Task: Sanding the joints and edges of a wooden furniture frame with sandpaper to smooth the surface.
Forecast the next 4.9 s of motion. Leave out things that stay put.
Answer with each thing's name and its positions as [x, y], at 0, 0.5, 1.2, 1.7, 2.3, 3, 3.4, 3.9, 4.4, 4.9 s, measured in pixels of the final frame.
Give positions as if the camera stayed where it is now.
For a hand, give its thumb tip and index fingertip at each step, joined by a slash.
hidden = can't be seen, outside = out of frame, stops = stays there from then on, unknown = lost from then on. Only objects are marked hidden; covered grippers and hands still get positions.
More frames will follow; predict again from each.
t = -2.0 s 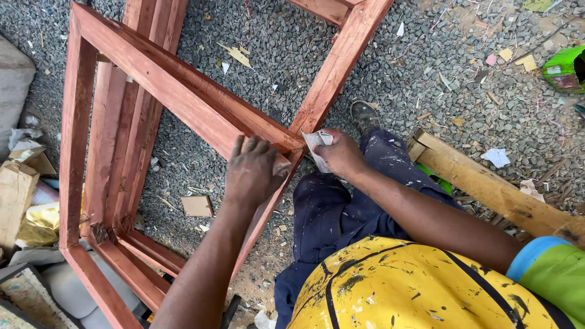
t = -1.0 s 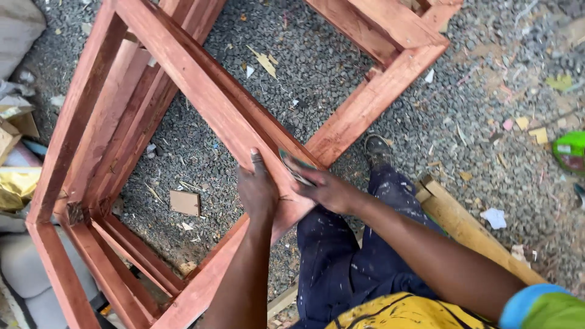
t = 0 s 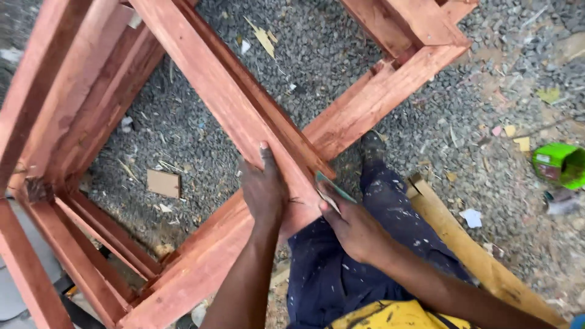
folded sheet of sandpaper: [332, 193] [329, 187] [318, 170] [331, 182] [327, 180] [313, 159] [315, 174] [293, 136] [272, 111] [244, 92]
right hand: [322, 202]/[313, 187] [317, 195]/[308, 185] [314, 174]/[301, 166] [329, 190]/[324, 195] [323, 187]/[309, 181] [303, 190]/[292, 165] [309, 192]/[304, 157] [274, 150]/[275, 119] [248, 123]/[250, 93] [233, 105]/[240, 77]

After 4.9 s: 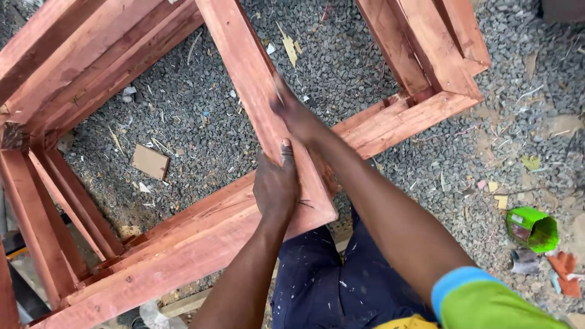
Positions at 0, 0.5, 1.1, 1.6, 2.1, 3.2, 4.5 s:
folded sheet of sandpaper: [279, 88] [312, 162] [399, 231] [384, 241] [332, 234] [341, 179] [344, 203]
left hand: [286, 141]/[273, 159] [278, 144]/[266, 156] [325, 210]/[304, 167] [305, 236]/[314, 231] [326, 250]/[318, 214] [313, 226]/[266, 209] [322, 223]/[265, 204]
right hand: [268, 97]/[276, 73] [300, 158]/[298, 157] [431, 216]/[415, 215] [403, 227]/[400, 226] [325, 241]/[321, 225] [320, 181]/[324, 167] [325, 209]/[324, 182]

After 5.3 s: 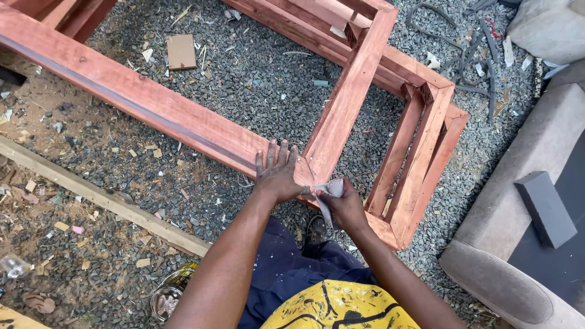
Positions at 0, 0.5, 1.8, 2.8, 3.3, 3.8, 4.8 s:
folded sheet of sandpaper: [327, 197] [325, 191] [330, 201] [342, 205] [328, 182] [325, 169] [339, 181]
left hand: [315, 190]/[294, 148] [317, 198]/[294, 147] [317, 198]/[296, 150] [327, 191]/[296, 149] [298, 172]/[298, 153] [312, 210]/[318, 220] [286, 173]/[305, 193]
right hand: [315, 193]/[328, 188] [313, 186]/[326, 180] [318, 194]/[334, 189] [342, 213]/[343, 207] [324, 199]/[321, 188] [329, 182]/[324, 168] [344, 197]/[337, 184]

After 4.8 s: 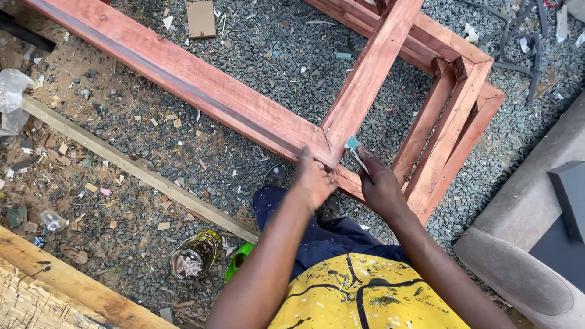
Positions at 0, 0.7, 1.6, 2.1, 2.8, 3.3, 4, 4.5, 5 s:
folded sheet of sandpaper: [356, 154] [355, 155] [341, 175] [317, 186] [348, 159] [358, 129] [391, 87] [390, 85] [373, 113]
left hand: [302, 142]/[320, 166] [307, 144]/[316, 155] [344, 154]/[329, 163] [336, 132]/[332, 156] [373, 93]/[344, 94] [368, 90]/[341, 97] [367, 92]/[345, 97] [368, 90]/[341, 99] [365, 90]/[360, 61]
right hand: [360, 170]/[354, 157] [362, 173]/[355, 157] [340, 173]/[338, 165] [318, 183]/[315, 175] [342, 163]/[337, 152] [360, 124]/[347, 131] [392, 81]/[397, 78] [397, 78]/[392, 82] [360, 127]/[372, 105]

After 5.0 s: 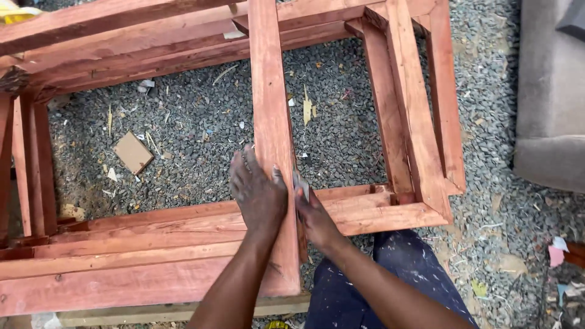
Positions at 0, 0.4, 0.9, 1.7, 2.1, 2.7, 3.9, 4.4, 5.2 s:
folded sheet of sandpaper: [301, 187] [293, 155] [291, 132] [302, 172] [298, 169] [295, 163] [287, 82] [288, 67] [302, 196]
left hand: [274, 169]/[246, 147] [275, 105]/[255, 121] [273, 100]/[257, 116] [273, 97]/[252, 114] [272, 99]/[255, 116] stops
right hand: [300, 208]/[289, 186] [290, 166]/[293, 154] [282, 134]/[282, 140] [301, 172]/[299, 166] [295, 174]/[291, 178] [287, 162]/[296, 161] [275, 89]/[273, 79] [284, 61]/[291, 62] [289, 198]/[301, 186]

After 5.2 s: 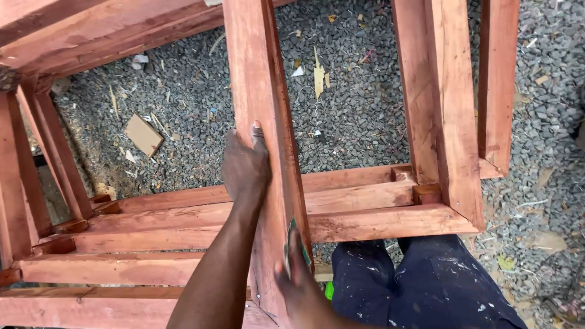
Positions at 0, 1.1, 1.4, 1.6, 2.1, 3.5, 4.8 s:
folded sheet of sandpaper: [293, 247] [281, 174] [282, 203] [308, 243] [366, 199] [299, 288] outside
left hand: [254, 124]/[242, 139] [253, 122]/[238, 134] [253, 124]/[234, 134] [252, 125]/[239, 141] [297, 227]/[290, 203] [261, 182]/[237, 170] [298, 254]/[249, 227]
right hand: [275, 260]/[294, 227] [276, 180]/[287, 156] [272, 218]/[284, 177] [311, 243]/[290, 236] [361, 187]/[356, 186] [296, 317]/[293, 274] outside

